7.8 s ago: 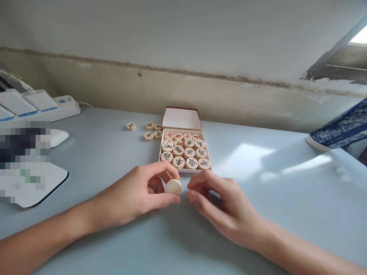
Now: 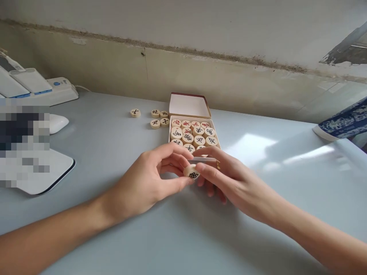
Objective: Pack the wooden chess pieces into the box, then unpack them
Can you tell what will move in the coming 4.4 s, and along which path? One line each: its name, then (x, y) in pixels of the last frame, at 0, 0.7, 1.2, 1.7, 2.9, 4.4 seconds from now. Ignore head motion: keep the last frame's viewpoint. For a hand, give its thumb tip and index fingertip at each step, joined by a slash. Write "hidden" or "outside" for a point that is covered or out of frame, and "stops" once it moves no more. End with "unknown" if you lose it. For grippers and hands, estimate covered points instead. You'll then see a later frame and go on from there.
left hand: (196, 178)/(193, 165) (196, 173)/(190, 174) (199, 171)/(196, 181) (197, 168)/(195, 171) (197, 178)/(186, 175) (193, 177)/(196, 174)
right hand: (196, 161)/(190, 162) (201, 173)/(194, 173) (200, 185)/(196, 181) (206, 172)/(199, 172) (201, 177)/(194, 169) (199, 175)/(200, 189)

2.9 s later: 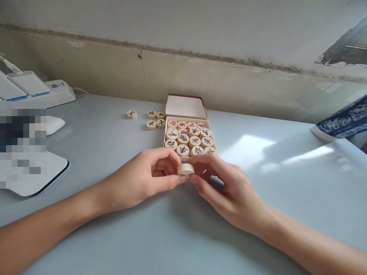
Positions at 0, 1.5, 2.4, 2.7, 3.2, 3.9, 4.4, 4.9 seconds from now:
round wooden chess piece with black character: (185, 170) (188, 169) (226, 212) (197, 186) (192, 168) (190, 165) (170, 129) (169, 131)
left hand: (190, 179)/(180, 176) (186, 178)/(189, 174) (203, 226)/(256, 260) (196, 202)/(201, 178) (185, 175)/(187, 167) (180, 167)/(189, 166) (169, 128)/(171, 129) (173, 128)/(174, 128)
right hand: (195, 177)/(187, 170) (191, 175)/(193, 190) (210, 152)/(212, 184) (198, 161)/(204, 193) (194, 169)/(191, 174) (200, 173)/(184, 151) (198, 177)/(185, 170) (195, 178)/(184, 179)

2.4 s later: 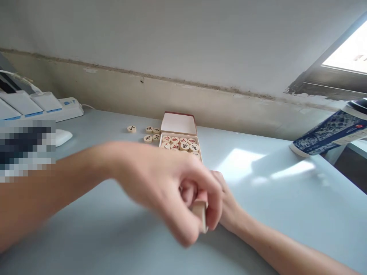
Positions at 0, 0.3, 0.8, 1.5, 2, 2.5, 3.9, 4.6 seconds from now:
round wooden chess piece with black character: (200, 216) (183, 194) (178, 177) (174, 171) (163, 144) (163, 146) hidden hidden
left hand: (177, 222)/(206, 242) (177, 207)/(183, 188) (171, 185)/(173, 178) (168, 178)/(175, 177) (162, 146)/(163, 146) (165, 144)/(167, 144) (167, 152)/(171, 148) (166, 153)/(172, 149)
right hand: (192, 167)/(193, 193) (181, 174)/(186, 201) (179, 180)/(177, 185) (184, 184)/(170, 165) (183, 187)/(171, 181) (180, 188)/(171, 188) (177, 193)/(170, 202) (176, 195)/(170, 201)

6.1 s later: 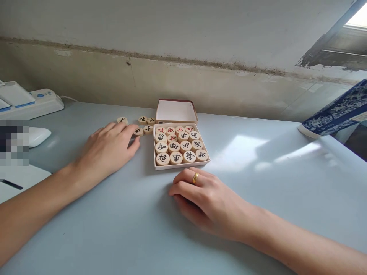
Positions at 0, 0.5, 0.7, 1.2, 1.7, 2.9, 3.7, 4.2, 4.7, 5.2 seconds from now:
round wooden chess piece with black character: (138, 132) (151, 144) (181, 188) (179, 188) (174, 193) (181, 179) (178, 177) (176, 178) (175, 183) (175, 179)
left hand: (138, 136)/(138, 133) (150, 150)/(155, 138) (172, 192)/(184, 188) (175, 194)/(181, 188) (173, 194)/(174, 196) (174, 195)/(157, 205) (173, 184)/(154, 198) (177, 177)/(164, 196) (174, 173)/(165, 192) (178, 180)/(170, 187)
right hand: (179, 194)/(171, 201) (176, 194)/(172, 192) (172, 194)/(181, 196) (175, 187)/(193, 200) (174, 191)/(188, 201) (190, 185)/(186, 184) (184, 179)/(176, 177) (181, 187)/(174, 184) (182, 187)/(177, 181) (185, 188)/(178, 180)

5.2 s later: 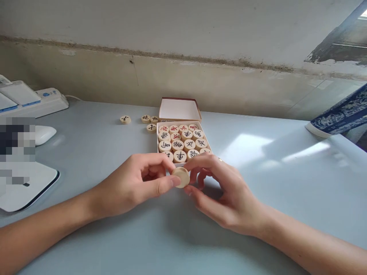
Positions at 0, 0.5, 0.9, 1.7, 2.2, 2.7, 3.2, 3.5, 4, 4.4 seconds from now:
round wooden chess piece with black character: (181, 177) (183, 180) (186, 174) (184, 178) (185, 184) (183, 176) (184, 178) (183, 177) (184, 183) (182, 182)
left hand: (184, 178)/(175, 186) (174, 182)/(178, 181) (178, 181)/(181, 172) (177, 186)/(188, 181) (179, 185)/(153, 198) (181, 186)/(177, 193) (183, 179)/(160, 197) (178, 182)/(168, 195) (178, 180)/(156, 197) (175, 189)/(163, 200)
right hand: (190, 186)/(184, 179) (185, 186)/(184, 184) (191, 185)/(191, 180) (192, 182)/(191, 178) (190, 191)/(183, 183) (191, 181)/(183, 177) (188, 182)/(180, 180) (187, 179)/(184, 178) (182, 195)/(179, 178) (186, 188)/(175, 181)

